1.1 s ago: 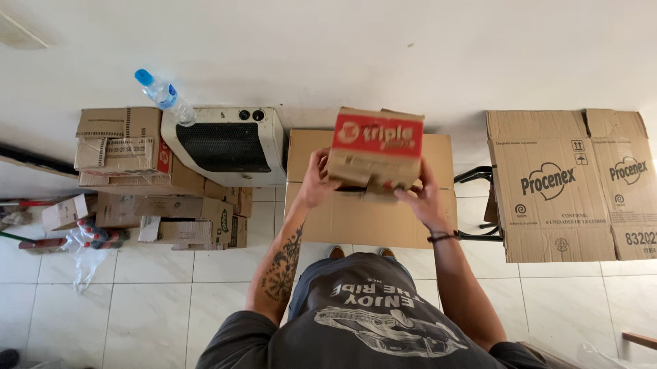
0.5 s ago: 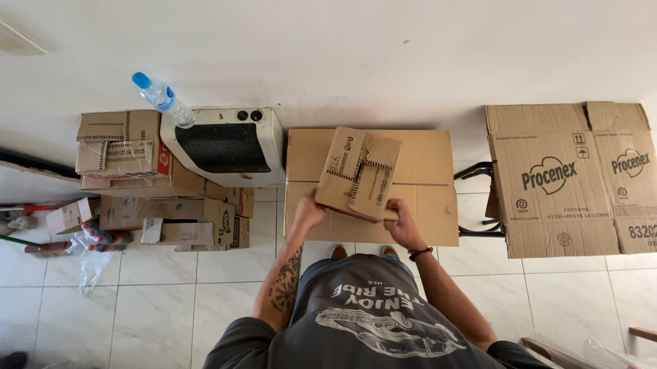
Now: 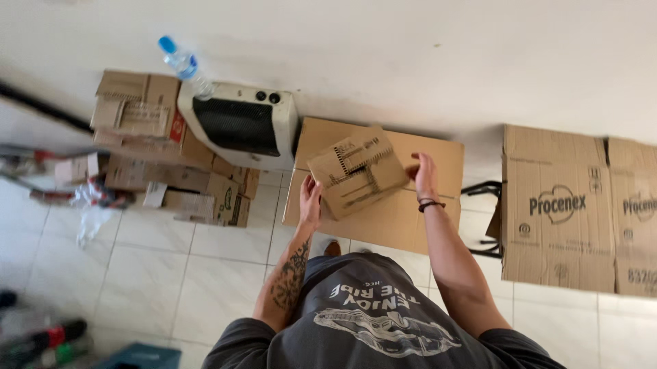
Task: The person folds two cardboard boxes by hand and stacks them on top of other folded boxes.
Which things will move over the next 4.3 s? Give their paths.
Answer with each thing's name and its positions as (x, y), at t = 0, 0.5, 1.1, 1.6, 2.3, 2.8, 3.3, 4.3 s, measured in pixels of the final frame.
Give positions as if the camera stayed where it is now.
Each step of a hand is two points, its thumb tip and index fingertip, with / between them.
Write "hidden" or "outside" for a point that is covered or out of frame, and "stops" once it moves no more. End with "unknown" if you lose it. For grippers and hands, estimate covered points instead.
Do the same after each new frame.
small cardboard box with red side label: (357, 172) (362, 191) (290, 248) (205, 260) (188, 180) (181, 179) (193, 189) (169, 182)
left hand: (321, 179)/(309, 175) (318, 184)/(315, 180) (262, 273)/(248, 264) (167, 286)/(170, 281) (162, 195)/(160, 187) (149, 185)/(151, 178) (159, 187)/(162, 182) (139, 186)/(139, 184)
right hand: (420, 152)/(410, 153) (406, 170)/(393, 176) (323, 222)/(321, 208) (239, 237)/(243, 226) (201, 167)/(222, 171) (208, 175)/(220, 176) (227, 187)/(236, 188) (206, 203)/(217, 205)

